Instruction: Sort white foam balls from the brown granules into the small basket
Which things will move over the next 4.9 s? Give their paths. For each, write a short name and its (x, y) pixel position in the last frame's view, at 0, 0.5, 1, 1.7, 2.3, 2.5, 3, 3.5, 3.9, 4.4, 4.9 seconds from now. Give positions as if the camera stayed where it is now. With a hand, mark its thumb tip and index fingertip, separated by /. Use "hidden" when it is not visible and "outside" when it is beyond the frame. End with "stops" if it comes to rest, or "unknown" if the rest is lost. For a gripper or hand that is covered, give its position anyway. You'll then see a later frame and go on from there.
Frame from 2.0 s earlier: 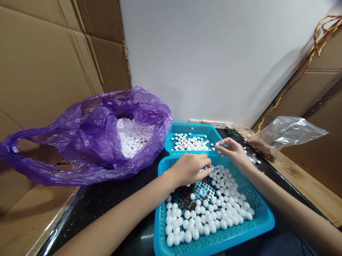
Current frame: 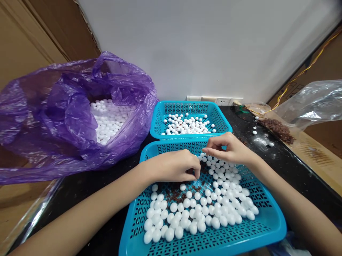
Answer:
left hand: (194, 178)/(196, 183) (194, 178)/(199, 186) (194, 180)/(197, 187) (192, 182)/(192, 187) (197, 182)/(200, 183) (197, 182)/(196, 184) (196, 180)/(194, 184) (194, 183)/(195, 185) (197, 182)/(194, 184) (193, 184)/(194, 184) (193, 191)/(189, 184)
right hand: (204, 152)/(213, 158) (204, 152)/(212, 158) (204, 152)/(213, 159) (204, 153)/(214, 159) (204, 153)/(213, 159) (204, 154)/(213, 160) (204, 153)/(214, 159) (203, 154)/(211, 159) (203, 153)/(211, 158) (203, 154)/(212, 159) (214, 170)/(210, 171)

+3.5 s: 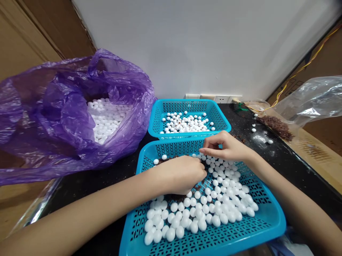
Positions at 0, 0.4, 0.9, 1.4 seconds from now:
left hand: (193, 181)/(194, 183) (196, 180)/(193, 182) (191, 182)/(193, 182) (191, 189)/(188, 182)
right hand: (201, 152)/(209, 157) (202, 151)/(209, 156) (202, 152)/(210, 157) (212, 168)/(209, 169)

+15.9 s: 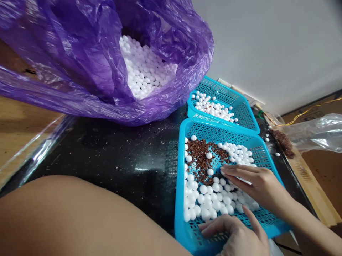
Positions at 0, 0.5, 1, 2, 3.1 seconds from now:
white foam ball: hidden (227, 169) (242, 166) outside outside
right hand: (233, 175)/(222, 173) (232, 173)/(224, 170) (248, 166)/(240, 165) outside/(323, 193) outside/(330, 189)

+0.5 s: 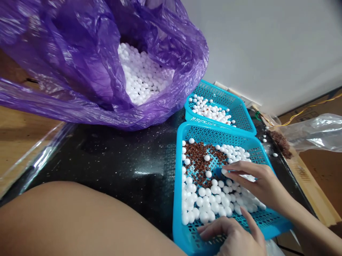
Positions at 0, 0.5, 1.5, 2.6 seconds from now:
white foam ball: (224, 171) (239, 168) (339, 195) (340, 193)
right hand: (230, 174)/(222, 171) (244, 168)/(237, 166) outside/(312, 192) outside/(319, 189)

